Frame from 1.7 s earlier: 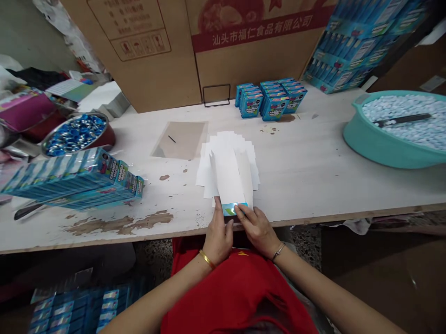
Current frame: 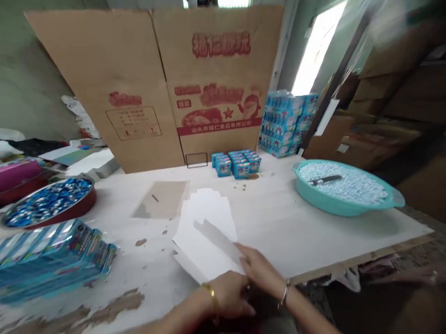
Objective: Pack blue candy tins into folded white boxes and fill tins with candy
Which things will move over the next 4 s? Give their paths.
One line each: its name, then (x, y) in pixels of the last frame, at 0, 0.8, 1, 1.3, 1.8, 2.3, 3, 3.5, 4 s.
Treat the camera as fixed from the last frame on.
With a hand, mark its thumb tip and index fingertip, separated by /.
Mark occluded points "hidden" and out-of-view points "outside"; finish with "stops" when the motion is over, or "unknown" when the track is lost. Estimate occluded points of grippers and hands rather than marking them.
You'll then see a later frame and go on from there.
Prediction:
white and blue folding box tray: (213, 255) (228, 273) (227, 274) (229, 276) (238, 280) (232, 262) (231, 258) (226, 257) (223, 259)
left hand: (247, 303)/(251, 291) (218, 243)/(218, 243) (219, 244)/(220, 244) (219, 242)/(221, 245) (221, 253)/(225, 255) (219, 281)/(226, 261) (218, 275)/(220, 272) (213, 275)/(217, 270) (222, 281)/(226, 278)
right hand: (243, 255)/(231, 235) (242, 257)/(241, 255) (244, 258)/(243, 258) (247, 257)/(243, 260) (249, 256)/(241, 260) (249, 248)/(238, 245) (252, 279)/(242, 266) (242, 277)/(242, 277) (244, 266)/(248, 264)

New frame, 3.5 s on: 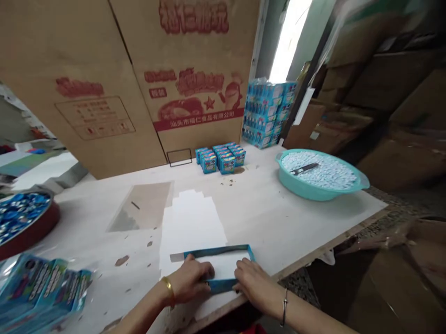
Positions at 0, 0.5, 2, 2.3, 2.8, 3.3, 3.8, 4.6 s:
white and blue folding box tray: (220, 266) (216, 269) (225, 251) (224, 251) (224, 248) (233, 248) (228, 210) (225, 214)
left hand: (207, 291)/(211, 284) (218, 296)/(221, 290) (223, 293)/(229, 281) (220, 279)/(222, 269) (240, 297)/(228, 300) (237, 287)/(236, 286) (213, 165)/(208, 147) (212, 164)/(204, 143)
right hand: (237, 284)/(237, 284) (239, 273)/(242, 269) (245, 292)/(236, 293) (235, 293)/(230, 279) (242, 292)/(235, 297) (245, 254)/(242, 236) (239, 212)/(237, 200) (238, 212)/(235, 197)

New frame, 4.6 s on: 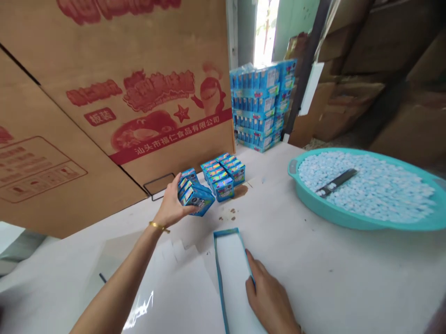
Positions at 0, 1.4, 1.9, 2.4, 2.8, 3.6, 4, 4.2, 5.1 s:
white and blue folding box tray: (235, 283) hidden (237, 289) (243, 304) (244, 303) (244, 320) stops
bunch of three blue candy tins: (196, 197) (229, 244) stops
bunch of three blue candy tins: (222, 186) (226, 184) (174, 243) (242, 308) (248, 308) (245, 320) stops
clear plastic bag: hidden hidden hidden hidden (107, 317) (121, 293) outside hidden hidden
left hand: (200, 208)/(184, 176) (227, 196)/(223, 170) (175, 286)/(154, 205) outside/(245, 279) outside/(256, 281) (124, 287)/(121, 295) outside outside unknown

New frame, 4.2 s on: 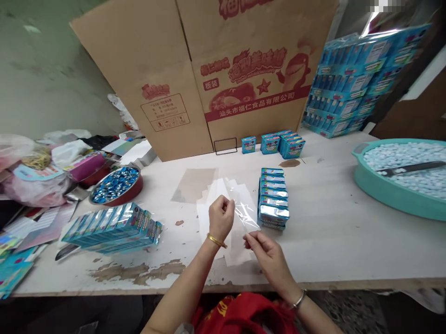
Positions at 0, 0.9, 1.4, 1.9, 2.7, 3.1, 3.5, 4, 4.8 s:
white and blue folding box tray: (272, 207) (272, 207) (272, 207) (272, 207) (272, 207) (272, 207) (260, 209) (243, 212) (233, 274)
bunch of three blue candy tins: (272, 180) (272, 180) (272, 180) (272, 180) (272, 180) (272, 180) (261, 182) (245, 184) (245, 244)
bunch of three blue candy tins: (274, 206) (274, 206) (274, 206) (274, 206) (274, 206) (274, 206) (259, 214) (238, 226) (220, 290)
clear plastic bag: (240, 210) hidden hidden hidden (403, 236) (359, 192) (325, 195) (290, 197) (278, 215)
left hand: (233, 199)/(227, 210) (433, 254)/(397, 266) outside/(442, 302) outside (349, 270)/(352, 265) (273, 165)/(273, 166) unknown

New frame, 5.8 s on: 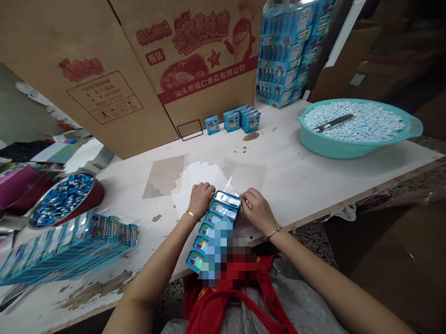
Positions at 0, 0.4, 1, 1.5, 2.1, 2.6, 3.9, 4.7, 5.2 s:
clear plastic bag: (242, 180) (229, 175) (234, 186) (232, 184) (233, 182) (233, 183) (220, 190) (214, 189) (204, 221)
left hand: (215, 194)/(216, 194) (214, 193)/(211, 199) (210, 202)/(210, 208) (207, 206)/(209, 208) (207, 205)/(208, 209) (207, 205)/(206, 210) (196, 218)/(192, 224) (193, 218)/(192, 225) (188, 269)/(185, 277)
right hand: (242, 198)/(239, 202) (236, 196)/(234, 202) (236, 217)/(229, 207) (240, 212)/(243, 214) (236, 213)/(240, 216) (238, 212)/(241, 217) (227, 222)/(230, 225) (227, 222)/(230, 222) (227, 260)/(227, 261)

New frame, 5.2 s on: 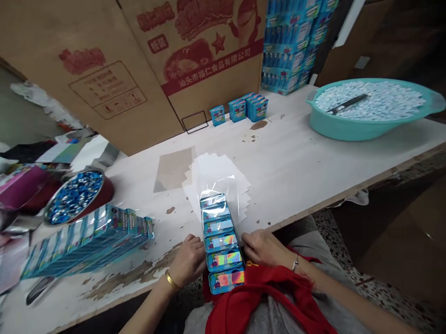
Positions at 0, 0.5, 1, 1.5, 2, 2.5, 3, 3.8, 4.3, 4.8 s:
white and blue folding box tray: (222, 243) (214, 237) (226, 204) (228, 203) (232, 205) (232, 205) (20, 252) (50, 251) (36, 246) (36, 246)
bunch of three blue candy tins: (216, 214) (196, 218) (207, 203) (210, 205) (213, 207) (208, 206) outside (14, 259) outside outside
bunch of three blue candy tins: (224, 262) (228, 239) (240, 192) (244, 194) (247, 195) (248, 193) (64, 217) (78, 224) (61, 219) (61, 219)
clear plastic bag: (220, 209) (212, 228) (222, 195) (226, 197) (231, 198) (230, 197) (32, 227) (58, 235) (35, 230) (35, 230)
flat white box blank: (216, 184) (216, 184) (216, 184) (216, 184) (216, 184) (216, 184) (216, 184) (216, 184) (223, 201) (227, 203)
right hand: (246, 245)/(246, 246) (251, 233)/(256, 241) (259, 194)/(263, 202) (263, 189)/(263, 196) (263, 190)/(270, 197) (267, 190)/(273, 197) (28, 210)/(80, 208) (52, 232)/(80, 223) (243, 210)/(233, 204) (252, 205)/(242, 200)

